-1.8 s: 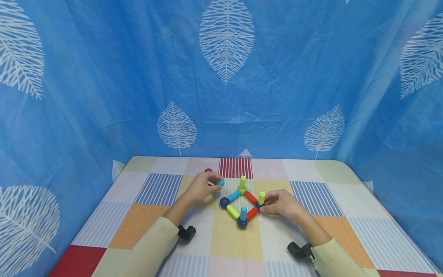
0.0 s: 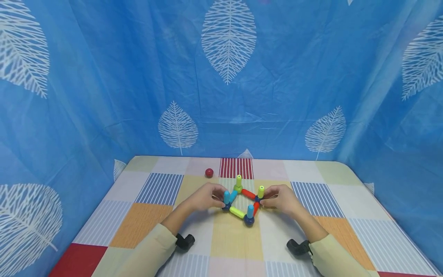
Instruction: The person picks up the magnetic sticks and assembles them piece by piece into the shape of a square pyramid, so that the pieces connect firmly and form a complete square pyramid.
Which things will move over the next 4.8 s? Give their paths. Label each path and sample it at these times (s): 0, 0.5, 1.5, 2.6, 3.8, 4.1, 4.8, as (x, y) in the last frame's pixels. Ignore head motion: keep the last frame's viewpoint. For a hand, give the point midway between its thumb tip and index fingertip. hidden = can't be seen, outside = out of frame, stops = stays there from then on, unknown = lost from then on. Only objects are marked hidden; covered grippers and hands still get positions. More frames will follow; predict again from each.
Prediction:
magnetic stick and ball frame: (244, 203) (243, 202) (239, 193) stops
left hand: (228, 203) (227, 207) (227, 204) (233, 192) (229, 176) (232, 180) (234, 182)
right hand: (263, 203) (253, 221) (252, 207) (248, 194) (250, 179) (247, 181) (246, 183)

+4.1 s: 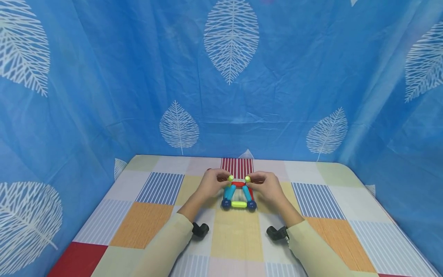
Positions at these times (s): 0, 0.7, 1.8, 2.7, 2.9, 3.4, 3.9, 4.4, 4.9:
red magnetic ball: (210, 173) (210, 173) (210, 173) (211, 175) (211, 175) (211, 175) (211, 176) (220, 175) (231, 175)
left hand: (233, 180) (235, 183) (215, 173) (214, 175) (214, 175) (214, 176) (215, 177) (223, 176) (236, 176)
right hand: (248, 182) (247, 184) (252, 201) (251, 207) stops

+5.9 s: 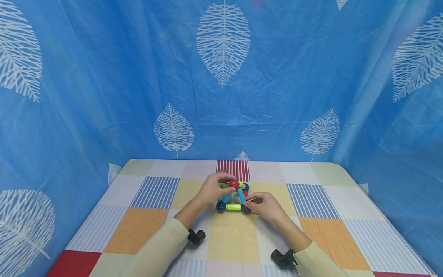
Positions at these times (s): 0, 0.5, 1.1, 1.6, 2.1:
left hand: (238, 185) (230, 186) (223, 207) stops
right hand: (246, 203) (245, 194) (244, 195) (246, 207) (246, 208)

